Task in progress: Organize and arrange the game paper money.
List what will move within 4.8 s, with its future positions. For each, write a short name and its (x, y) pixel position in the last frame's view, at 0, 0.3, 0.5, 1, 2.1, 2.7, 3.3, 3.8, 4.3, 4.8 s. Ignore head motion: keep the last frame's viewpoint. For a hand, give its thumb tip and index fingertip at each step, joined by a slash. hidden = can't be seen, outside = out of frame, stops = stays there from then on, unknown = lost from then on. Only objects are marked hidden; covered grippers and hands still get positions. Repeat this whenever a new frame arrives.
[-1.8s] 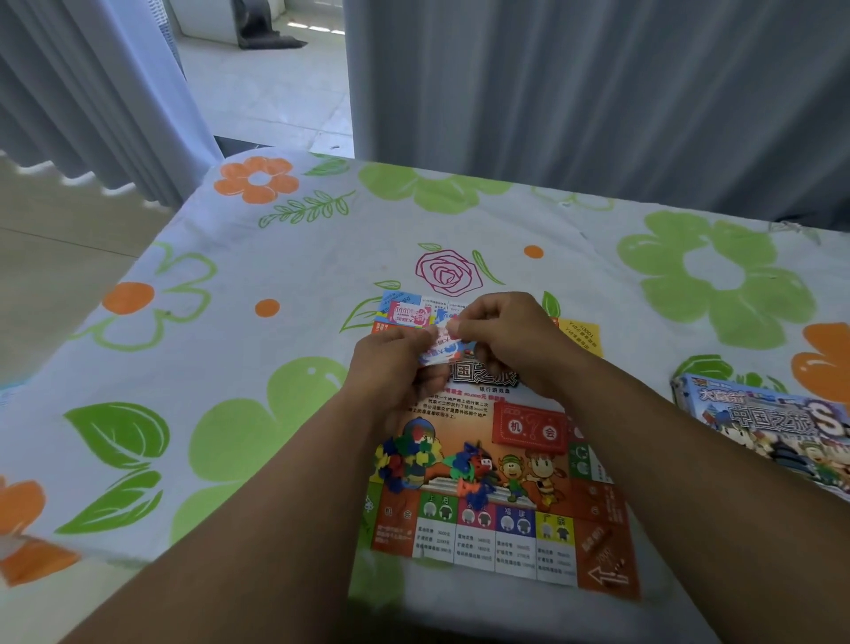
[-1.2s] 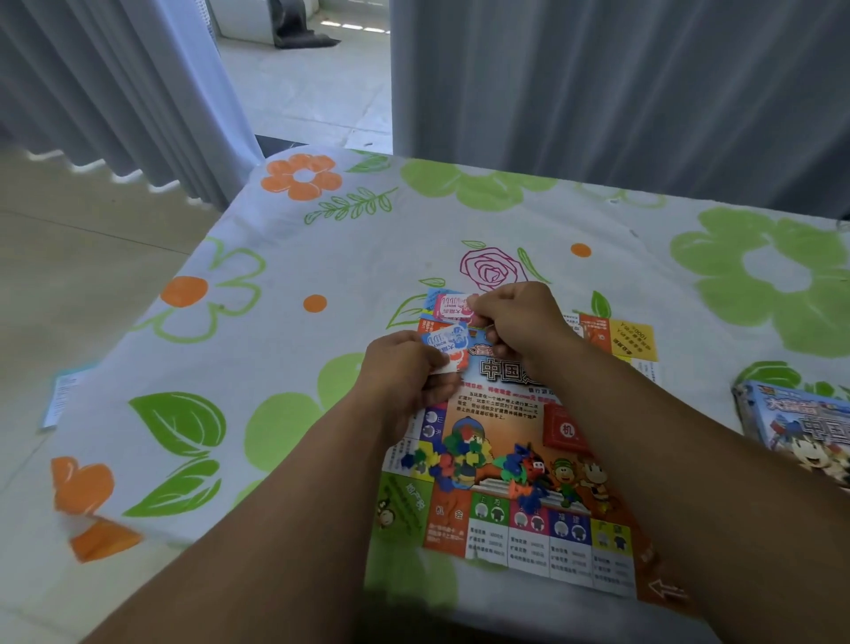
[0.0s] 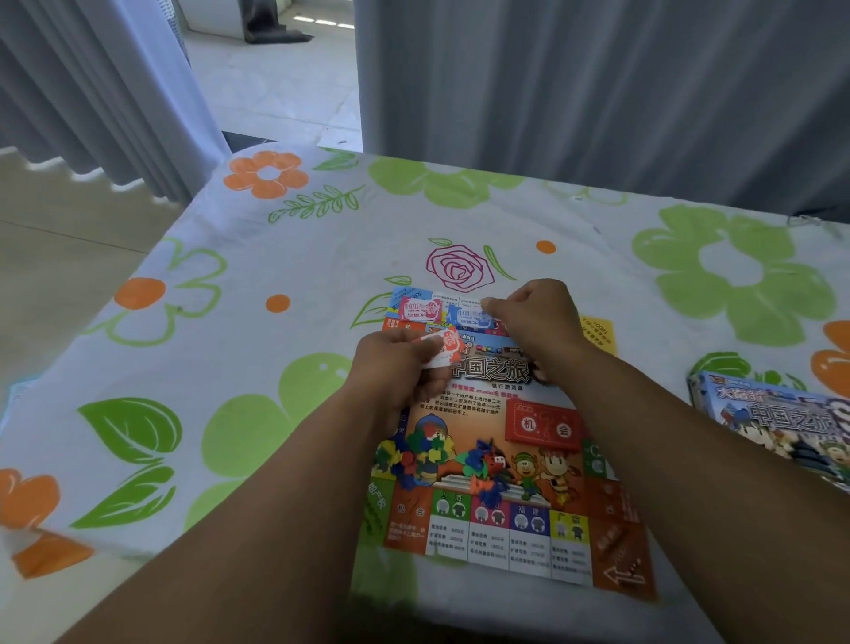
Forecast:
stack of game paper money: (442, 351) (466, 347) (492, 346) (521, 357) (525, 351) (538, 356) (532, 348) (487, 342) (418, 343) (365, 344)
orange-red game banknote: (444, 345) (469, 339) (505, 323) (594, 331) hidden hidden hidden hidden hidden hidden
orange-red game banknote: hidden hidden hidden (523, 353) (536, 339) (546, 328) (592, 335) stops
yellow game banknote: hidden hidden hidden hidden hidden (539, 355) (534, 344) (493, 330) (424, 318) (408, 325)
left hand: (439, 342)/(435, 347) (466, 326)/(463, 340) (491, 331)/(490, 338) (520, 340)/(520, 347) (519, 355)/(522, 338) (531, 338)/(531, 346) (522, 355)/(520, 340) (477, 348)/(477, 331) (414, 328)/(412, 336) (355, 329)/(357, 337)
right hand: (482, 300)/(504, 320) (476, 324)/(486, 338) (520, 318)/(526, 331) (603, 328)/(611, 344) (552, 317)/(555, 332) (557, 318)/(560, 331) (600, 318)/(622, 334) (499, 324)/(506, 325) (445, 318)/(449, 327) (419, 330)/(427, 339)

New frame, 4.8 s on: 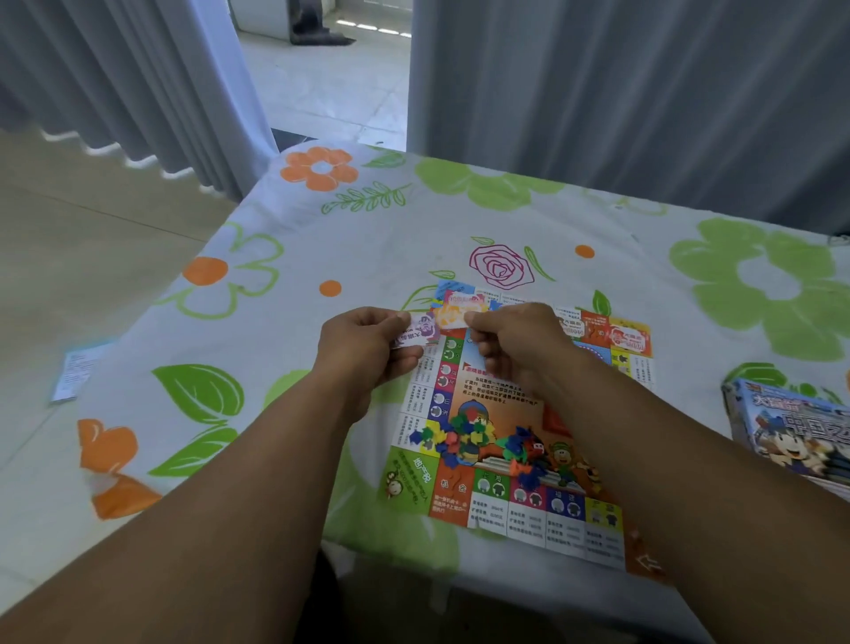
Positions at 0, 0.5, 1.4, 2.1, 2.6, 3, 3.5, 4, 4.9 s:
stack of game paper money: (416, 329) (414, 329) (453, 328) (454, 337) (469, 337) (491, 343) (542, 346) (501, 340) (455, 337)
yellow game banknote: (456, 315) (451, 333) hidden hidden hidden hidden (447, 326) hidden hidden
purple game banknote: (417, 328) (415, 328) (458, 322) (510, 339) hidden hidden hidden hidden hidden
pink game banknote: hidden hidden hidden (461, 331) (474, 326) (505, 326) (603, 316) (525, 303) (471, 302)
green game banknote: hidden hidden hidden hidden hidden hidden (544, 344) (503, 337) (457, 335)
left hand: (408, 315)/(409, 323) (406, 314)/(406, 321) (444, 323)/(450, 318) (450, 337)/(448, 330) (464, 336)/(465, 331) (486, 331)/(486, 330) (533, 333)/(532, 337) (493, 323)/(492, 331) (447, 319)/(448, 331)
right hand: (466, 320)/(472, 330) (454, 336)/(462, 346) (468, 319)/(477, 327) (515, 337)/(520, 357) (494, 311)/(505, 340) (513, 320)/(522, 338) (609, 319)/(615, 331) (532, 305)/(538, 315) (500, 309)/(497, 308)

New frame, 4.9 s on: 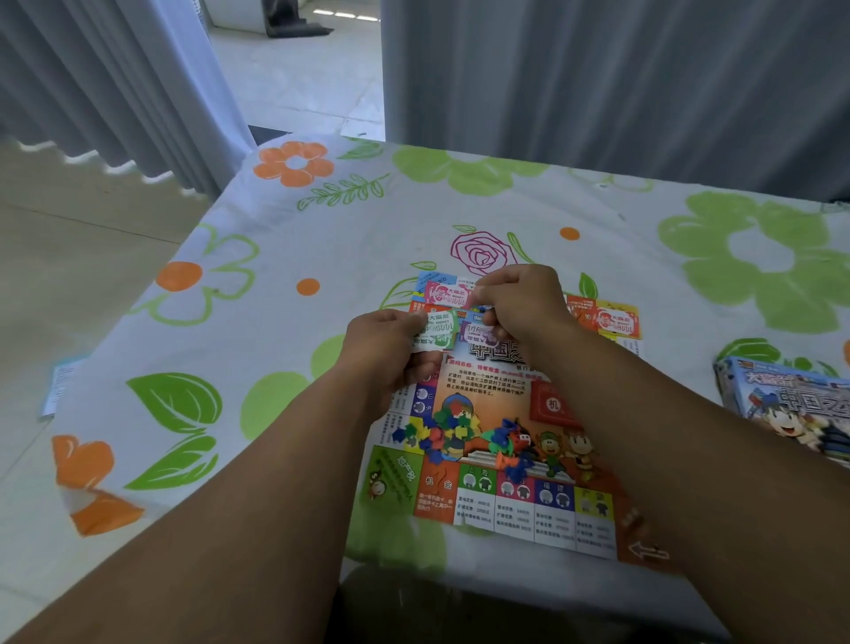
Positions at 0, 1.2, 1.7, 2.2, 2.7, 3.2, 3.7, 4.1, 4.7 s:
stack of game paper money: (436, 331) (498, 325) (483, 318) (485, 322) (507, 323) (498, 319) (493, 311) (489, 312) (509, 314)
green game banknote: (437, 328) (504, 300) (560, 322) (541, 341) (529, 345) stops
purple game banknote: hidden hidden (482, 315) (484, 319) (508, 320) (515, 312) (523, 309) (523, 304) (592, 288)
left hand: (426, 312)/(428, 325) (495, 307)/(494, 314) (475, 301)/(475, 305) (480, 306)/(480, 309) (501, 310)/(501, 317) (483, 331)/(492, 310) (503, 324)/(508, 301) (508, 317)/(498, 304) (505, 318)/(495, 310)
right hand: (482, 299)/(478, 298) (523, 302)/(526, 307) (572, 323)/(579, 328) (555, 337)/(564, 345) (517, 299)/(530, 322) (529, 310)/(535, 312) (531, 310)/(531, 302) (533, 313)/(540, 305) (600, 299)/(614, 297)

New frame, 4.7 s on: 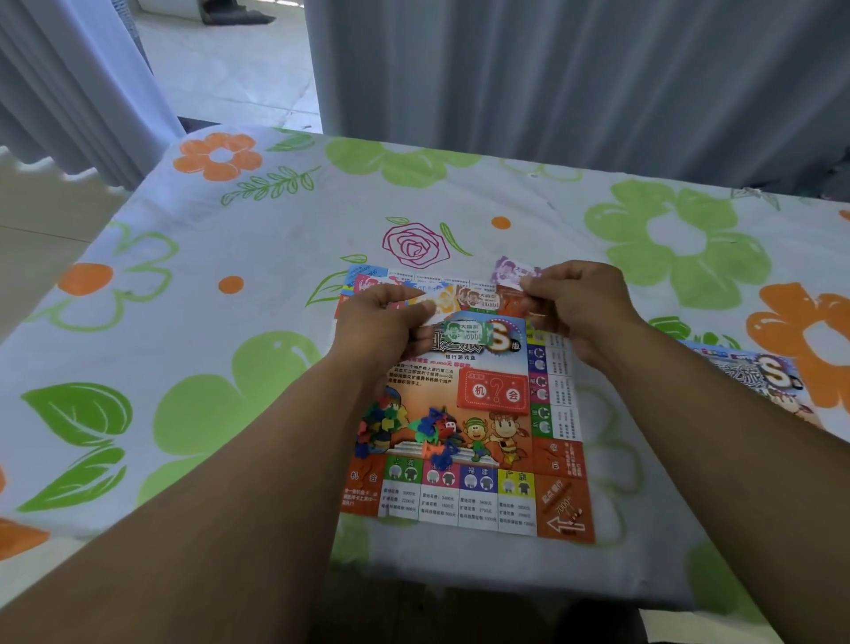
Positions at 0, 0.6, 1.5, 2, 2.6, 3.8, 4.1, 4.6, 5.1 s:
stack of game paper money: (433, 304) (442, 299) (362, 304) (360, 320) (329, 348) (369, 344) (371, 341) (377, 332) (386, 330)
purple game banknote: (515, 275) (527, 283) (409, 321) hidden hidden (403, 323) stops
yellow game banknote: (438, 300) (446, 295) (366, 300) (367, 314) (360, 319) (359, 318) (359, 318) hidden hidden
blue game banknote: hidden hidden hidden hidden (330, 345) (426, 291) (426, 292) hidden hidden
blue game banknote: hidden hidden hidden hidden hidden (371, 342) (372, 339) (382, 316) (433, 280)
left hand: (428, 308)/(421, 301) (436, 302)/(430, 297) (353, 307)/(349, 298) (355, 317)/(353, 314) (316, 353)/(318, 340) (362, 342)/(362, 336) (364, 339)/(364, 334) (373, 317)/(370, 323) (371, 339)/(371, 324)
right hand: (521, 285)/(535, 283) (530, 293)/(548, 292) (415, 326)/(439, 323) (371, 310)/(388, 316) (381, 318)/(387, 318) (433, 300)/(444, 295) (431, 286)/(452, 290) (387, 318)/(404, 322) (441, 284)/(445, 301)

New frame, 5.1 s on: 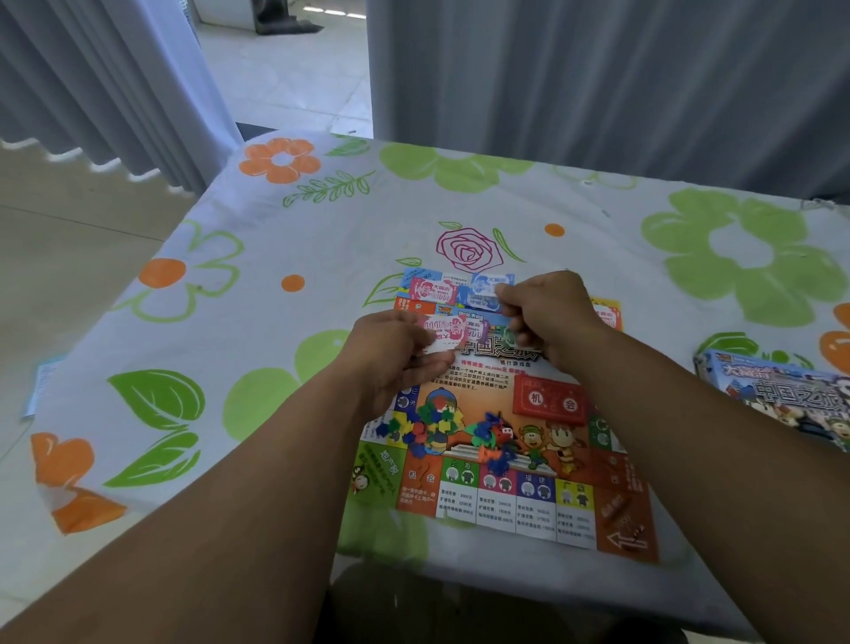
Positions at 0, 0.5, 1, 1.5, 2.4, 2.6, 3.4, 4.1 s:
stack of game paper money: (444, 333) (442, 329) (428, 336) (417, 333) (452, 323) (466, 323) (493, 321) (486, 327)
blue game banknote: (490, 285) (473, 295) stops
pink game banknote: (445, 329) (445, 319) (447, 293) (429, 290) stops
brown game banknote: hidden hidden (429, 334) (417, 330) (454, 303) (471, 297) (569, 278) (537, 300)
left hand: (429, 341)/(429, 327) (434, 329)/(432, 328) (422, 328)/(424, 331) (408, 324)/(411, 329) (442, 322)/(445, 317) (459, 312)/(456, 315) (488, 307)/(491, 315) (481, 311)/(484, 320)
right hand: (498, 290)/(501, 306) (464, 282)/(483, 312) (457, 291)/(459, 297) (443, 289)/(447, 303) (470, 304)/(480, 303) (485, 299)/(489, 302) (577, 281)/(586, 287) (543, 296)/(557, 303)

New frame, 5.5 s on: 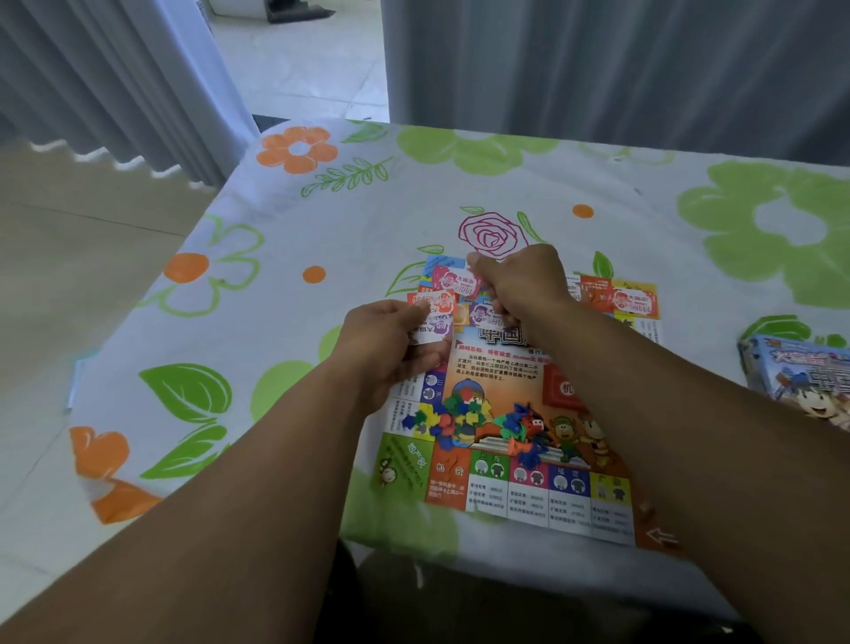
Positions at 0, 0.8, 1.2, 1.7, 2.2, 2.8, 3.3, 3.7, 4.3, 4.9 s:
stack of game paper money: (432, 321) (465, 313) (447, 323) (513, 320) (532, 320) (524, 322) (442, 316) (464, 315) (476, 319) (423, 315)
orange-red game banknote: (433, 304) (515, 277) (527, 286) (627, 287) (638, 303) (643, 303) stops
purple game banknote: hidden (466, 312) (448, 320) (515, 317) (534, 315) (526, 306) (493, 312) hidden hidden (496, 316)
yellow game banknote: hidden hidden hidden hidden hidden hidden (444, 313) (465, 312) (487, 301) (519, 284)
left hand: (430, 306)/(433, 319) (462, 302)/(465, 300) (444, 308)/(447, 310) (513, 307)/(514, 310) (525, 312)/(527, 310) (516, 304)/(516, 312) (434, 302)/(434, 309) (457, 301)/(458, 311) (464, 326)/(466, 314) (410, 323)/(416, 321)
right hand: (470, 254)/(485, 286) (526, 275)/(525, 289) (540, 281)/(541, 297) (630, 287)/(637, 298) (641, 295)/(659, 304) (537, 299)/(542, 306) (509, 310)/(517, 323) (497, 287)/(510, 314) (502, 295)/(511, 307) (533, 290)/(537, 296)

